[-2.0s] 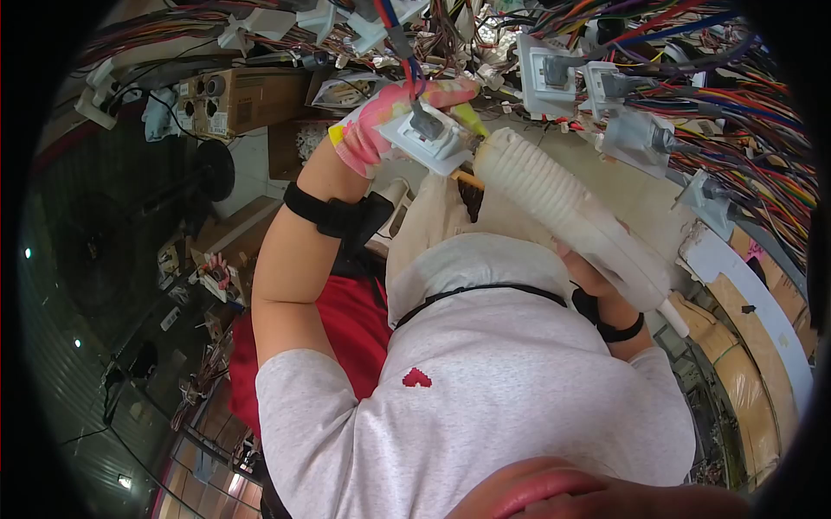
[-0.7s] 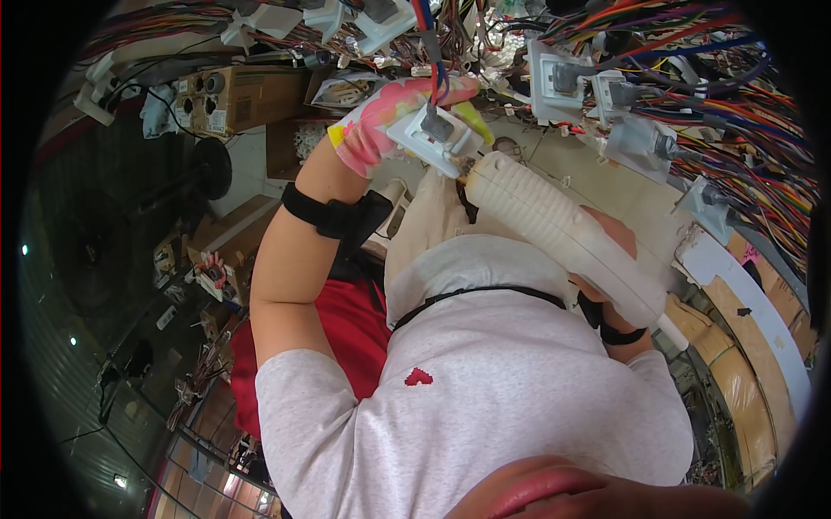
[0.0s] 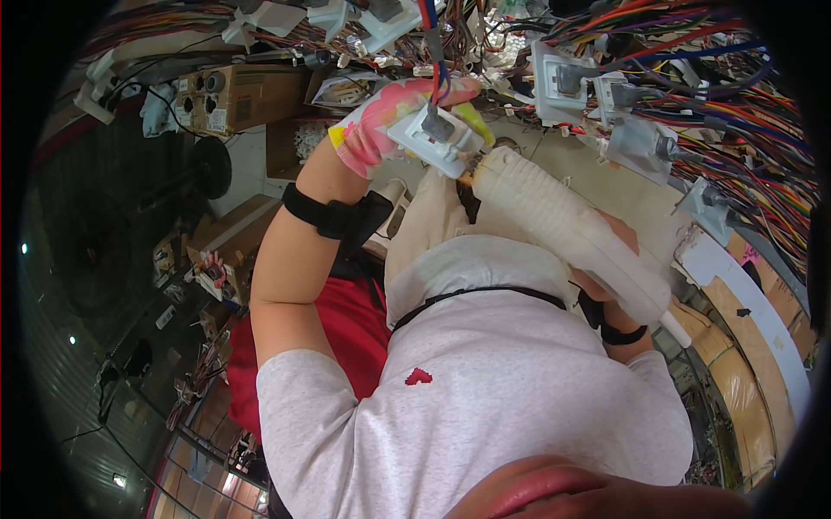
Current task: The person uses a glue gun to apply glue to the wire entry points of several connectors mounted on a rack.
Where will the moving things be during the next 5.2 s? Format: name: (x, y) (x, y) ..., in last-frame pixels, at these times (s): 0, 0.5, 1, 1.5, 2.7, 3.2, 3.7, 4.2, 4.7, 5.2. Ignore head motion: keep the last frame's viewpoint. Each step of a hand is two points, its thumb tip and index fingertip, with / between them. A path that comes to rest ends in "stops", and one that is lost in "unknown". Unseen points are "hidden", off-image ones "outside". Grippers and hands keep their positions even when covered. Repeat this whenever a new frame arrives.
white connector with colored wires: (435, 138) (437, 140) (441, 133) (455, 115) stops
left hand: (441, 130)/(472, 101) (444, 136)/(476, 98) (455, 118)/(476, 95) (416, 104)/(447, 89) (417, 105)/(445, 84) (419, 100)/(446, 87) (417, 101)/(436, 81) (421, 103)/(435, 82) (412, 91)/(433, 80) (421, 81)/(443, 77)
right hand: (563, 258)/(568, 222) (564, 256)/(571, 222) (559, 268)/(565, 224) (547, 262)/(559, 215) (553, 246)/(548, 230) (550, 252)/(551, 229) (553, 250)/(554, 225) (549, 254)/(559, 220) (553, 255)/(559, 225) (557, 252)/(564, 219)

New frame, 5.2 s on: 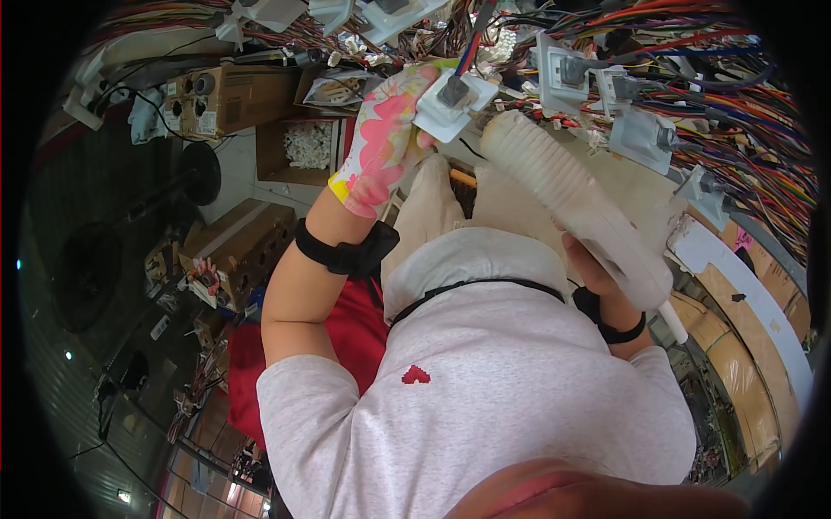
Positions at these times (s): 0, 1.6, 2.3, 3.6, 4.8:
left hand: (424, 74)/(445, 70) (427, 77)/(449, 78) (432, 107)/(451, 96) (419, 94)/(452, 82) (427, 86)/(445, 91)

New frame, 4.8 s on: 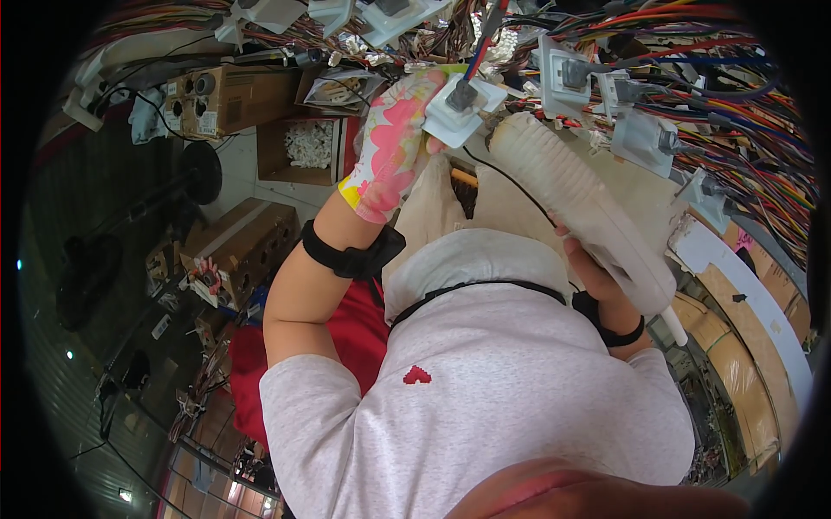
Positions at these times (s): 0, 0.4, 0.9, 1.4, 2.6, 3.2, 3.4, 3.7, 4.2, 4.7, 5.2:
white hot glue gun: (584, 211) (589, 204) (584, 213) (589, 215) (590, 210) (619, 238) (629, 216) (639, 197) (643, 222) (632, 231) (641, 235)
white connector with colored wires: (464, 109) (460, 112) (452, 117) (448, 117) (461, 60) (467, 52) stops
white connector with colored wires: (566, 77) (566, 77) (566, 77) (566, 77) (566, 77) (566, 77) (556, 77) (599, 125) (642, 168) (654, 210) (634, 244)
left hand: (429, 87)/(446, 93) (425, 94)/(447, 83) (412, 92)/(446, 84) (403, 93)/(442, 85) (396, 63)/(446, 47) (581, 137)/(576, 114) (525, 96)/(537, 82) (508, 138)/(486, 111) (527, 156)/(519, 119) (544, 167)/(533, 124) (533, 165)/(529, 139)
right hand: (573, 236)/(567, 217) (568, 239)/(575, 213) (570, 244)/(573, 219) (573, 237)/(574, 217) (563, 261)/(573, 206) (579, 287)/(594, 235) (608, 262)/(616, 217) (633, 232)/(636, 210) (640, 262)/(645, 234) (623, 275)/(625, 245) (620, 274)/(636, 235)

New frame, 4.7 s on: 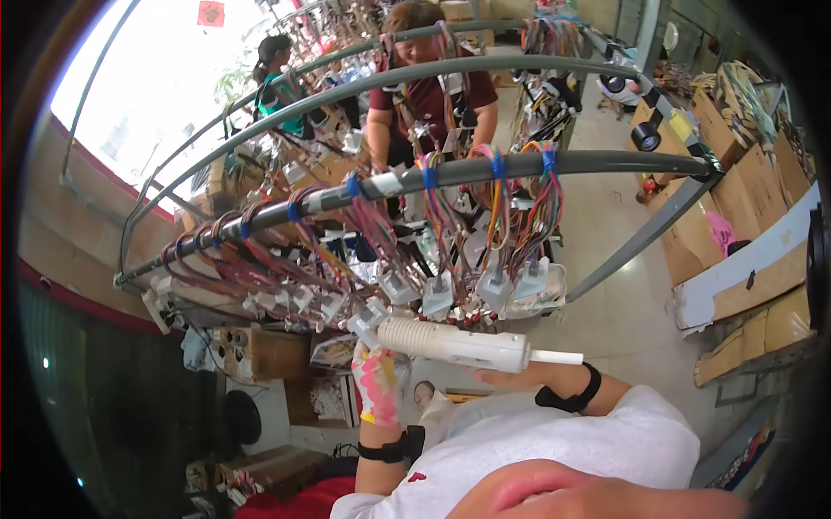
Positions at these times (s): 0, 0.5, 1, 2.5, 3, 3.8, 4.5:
white hot glue gun: (454, 345) (471, 344) (460, 344) (454, 339) (460, 348) stops
white connector with colored wires: (367, 319) (345, 331) (347, 324) (363, 306) (364, 309) (351, 325) (352, 320)

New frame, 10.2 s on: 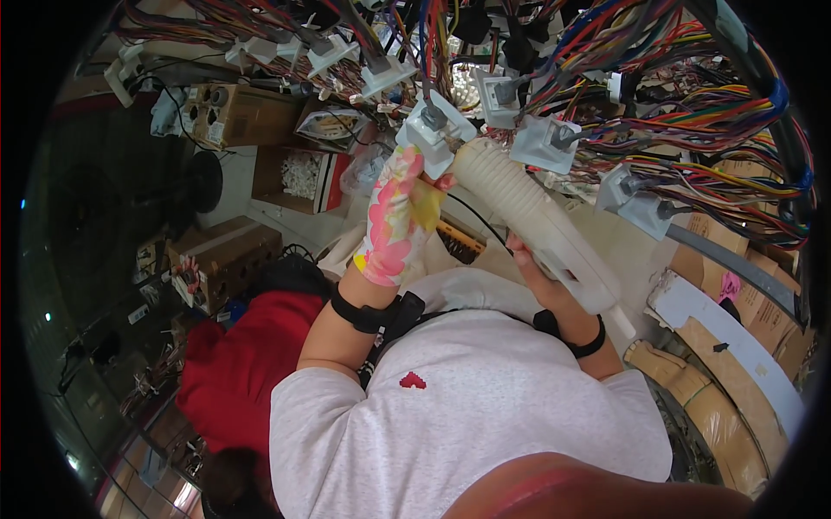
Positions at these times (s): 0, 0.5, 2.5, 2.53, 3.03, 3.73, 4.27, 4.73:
white hot glue gun: (538, 223) (540, 225) (544, 219) (545, 221) (539, 226) (535, 223) (542, 229) (549, 240)
white connector with colored wires: (435, 131) (436, 132) (440, 131) (440, 131) (440, 131) (440, 128) (446, 133) (422, 147)
left hand: (411, 152)/(431, 136) (411, 154)/(432, 139) (409, 150)/(437, 135) (410, 150)/(437, 136) (414, 147)/(435, 142) (412, 150)/(433, 139) (411, 143)/(434, 141) (426, 140)/(444, 130)
right hand: (520, 251)/(519, 244) (523, 251)/(522, 244) (520, 256)/(527, 235) (520, 256)/(527, 236) (519, 259)/(524, 237) (515, 260)/(523, 237) (521, 262)/(526, 236) (536, 267)/(534, 246)

